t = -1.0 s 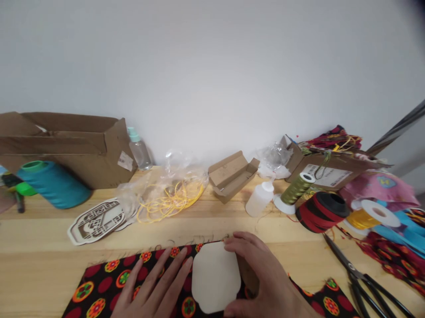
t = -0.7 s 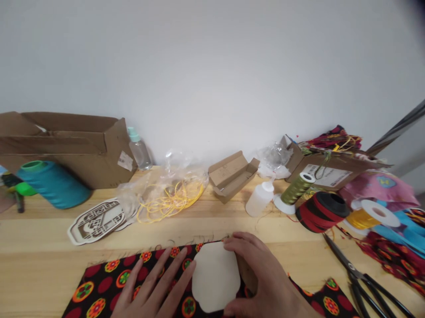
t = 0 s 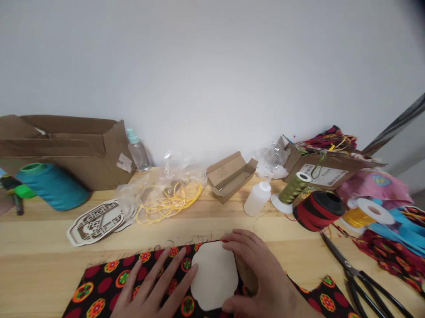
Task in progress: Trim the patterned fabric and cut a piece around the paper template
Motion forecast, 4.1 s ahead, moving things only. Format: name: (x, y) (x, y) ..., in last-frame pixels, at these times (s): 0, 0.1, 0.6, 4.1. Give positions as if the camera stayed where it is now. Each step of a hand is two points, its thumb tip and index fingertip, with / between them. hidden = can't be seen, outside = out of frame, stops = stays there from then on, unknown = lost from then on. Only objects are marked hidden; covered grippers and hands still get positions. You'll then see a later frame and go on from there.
black fabric with red and orange circle pattern: (188, 302) (188, 302) (188, 302) (184, 275)
left hand: (158, 300)/(196, 267) (160, 301)/(197, 269) outside/(201, 270) (182, 258)/(189, 225)
right hand: (225, 315)/(225, 250) (226, 302)/(224, 260) (236, 272)/(230, 261) (372, 311)/(359, 288)

